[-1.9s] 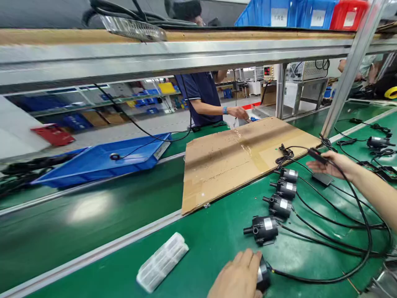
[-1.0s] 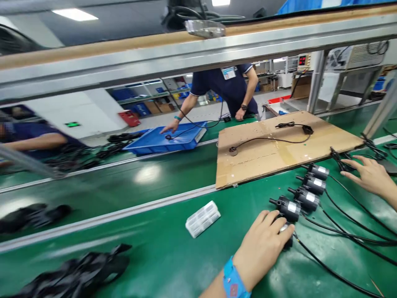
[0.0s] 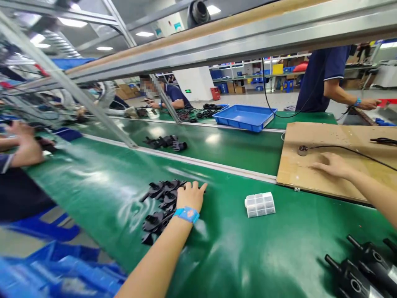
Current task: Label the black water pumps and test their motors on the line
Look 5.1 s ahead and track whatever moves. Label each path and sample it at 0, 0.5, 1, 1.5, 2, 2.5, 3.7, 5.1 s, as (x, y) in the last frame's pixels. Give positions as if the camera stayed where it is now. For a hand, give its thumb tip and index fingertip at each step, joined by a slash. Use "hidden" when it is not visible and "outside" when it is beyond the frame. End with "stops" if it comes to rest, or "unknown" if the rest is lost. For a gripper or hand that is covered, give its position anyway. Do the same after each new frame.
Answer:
black pump housing: (188, 192) (249, 200) (323, 255) (346, 286) (335, 286) (325, 285) outside outside
motor stator with cable: (303, 151) (303, 151) (367, 272) outside outside outside outside hidden
left hand: (198, 189)/(207, 189) (253, 211)/(242, 188) (339, 286)/(309, 229) outside/(327, 264) outside/(321, 260) outside/(319, 263) outside/(296, 290) outside
right hand: (315, 164)/(319, 157) (297, 153)/(315, 131) (378, 293)/outside unknown

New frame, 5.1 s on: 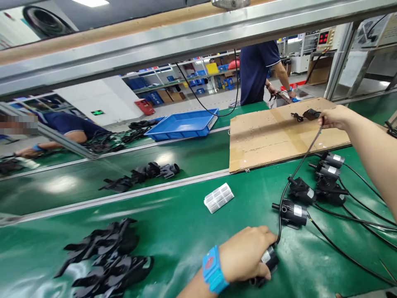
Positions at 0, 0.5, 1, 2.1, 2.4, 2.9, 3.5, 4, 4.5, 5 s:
black pump housing: (267, 263) (272, 228) (260, 228) (307, 240) (307, 240) (294, 232) (274, 206) stops
black pump housing: (169, 171) (169, 171) (169, 171) (169, 171) (169, 171) (169, 171) (169, 171) (172, 163) (151, 180) (63, 174)
black pump housing: hidden hidden hidden (184, 164) (184, 164) (184, 164) (190, 165) (193, 166) (198, 192) (198, 192)
black pump housing: hidden hidden hidden (172, 168) (172, 168) (172, 168) (180, 170) (185, 172) (184, 203) (184, 203)
black pump housing: (119, 184) (119, 184) (119, 184) (119, 184) (119, 184) (119, 184) (119, 184) (119, 184) (159, 175) (168, 187)
black water pump with cable: (302, 191) (302, 191) (302, 191) (305, 189) (296, 184) (296, 184) hidden hidden hidden hidden
black water pump with cable: (331, 193) (331, 193) (331, 193) (326, 185) (310, 175) hidden hidden hidden hidden hidden
left hand: (270, 282)/(279, 248) (268, 242)/(279, 212) (261, 240)/(266, 199) (299, 191)/(300, 182) (317, 279)/(310, 211) (293, 232)/(296, 215) (200, 153)/(192, 152) (193, 159)/(194, 159) (171, 168)/(169, 166) (172, 180)/(171, 183)
right hand: (321, 106)/(319, 114) (339, 107)/(334, 115) (349, 87)/(342, 93) (326, 192)/(324, 178) (307, 176)/(311, 171) (297, 187)/(292, 178) (234, 166)/(230, 158) (211, 169)/(212, 165) (205, 169)/(206, 172) (212, 158)/(212, 157)

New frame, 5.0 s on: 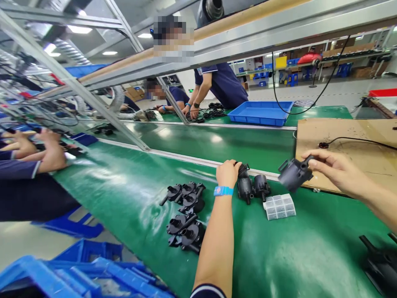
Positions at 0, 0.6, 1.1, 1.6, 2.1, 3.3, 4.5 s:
black pump housing: (295, 174) outside outside (335, 280) (330, 290) (331, 297) (331, 297)
white label sheet: (280, 206) (280, 206) (280, 206) (280, 206) (280, 206) (286, 218) (287, 209)
left hand: (241, 163)/(238, 165) outside/(334, 249) outside/(321, 244) outside/(317, 242) outside/(324, 260) (282, 219)/(275, 209) outside/(308, 255)
right hand: (307, 164)/(299, 160) (362, 251)/(338, 231) unknown

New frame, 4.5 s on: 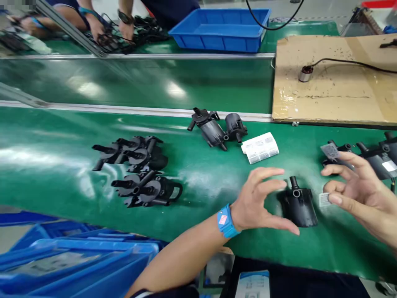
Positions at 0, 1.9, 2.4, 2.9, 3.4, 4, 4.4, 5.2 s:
black pump housing: (300, 205) (311, 182) (310, 161) stops
black pump housing: (235, 127) (235, 127) (233, 130) (311, 182) (361, 232) (347, 225) (337, 225) (322, 215)
left hand: (299, 232)/(283, 182) (316, 205)/(323, 189) (235, 118)/(237, 116) (315, 140)/(285, 148) outside/(348, 211) outside/(338, 188) outside/(316, 157) (327, 259)/(298, 165)

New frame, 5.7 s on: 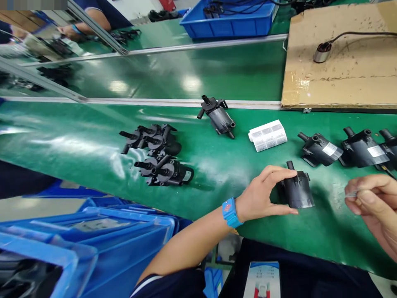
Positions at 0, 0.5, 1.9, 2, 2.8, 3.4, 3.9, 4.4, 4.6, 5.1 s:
motor stator with cable: (322, 52) (322, 52) (322, 52) (322, 52) (319, 45) hidden hidden outside (387, 217) (346, 209)
black pump housing: (297, 190) (299, 189) (298, 174) (298, 165) (304, 170) (310, 174) (341, 203) (340, 199) (334, 197) (330, 202)
left hand: (301, 219)/(299, 174) (296, 214)/(300, 199) (307, 200)/(313, 172) (302, 194)/(308, 156) unknown

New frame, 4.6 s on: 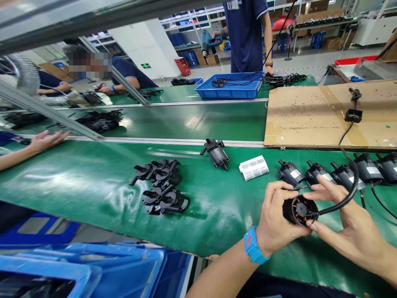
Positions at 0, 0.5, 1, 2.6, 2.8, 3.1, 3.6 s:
motor stator with cable: (303, 210) (305, 218) hidden hidden hidden hidden hidden
black pump housing: (293, 210) (298, 218) (298, 212) (312, 196) (311, 183) (310, 180) (303, 179)
left hand: (321, 229)/(298, 196) (316, 232)/(302, 208) (303, 237)/(308, 216) (304, 188)/(314, 192) (304, 178)/(318, 179) (298, 172)/(317, 174) (290, 172)/(309, 173)
right hand: (314, 220)/(320, 181) (306, 234)/(301, 214) (327, 169)/(316, 152) outside outside outside outside

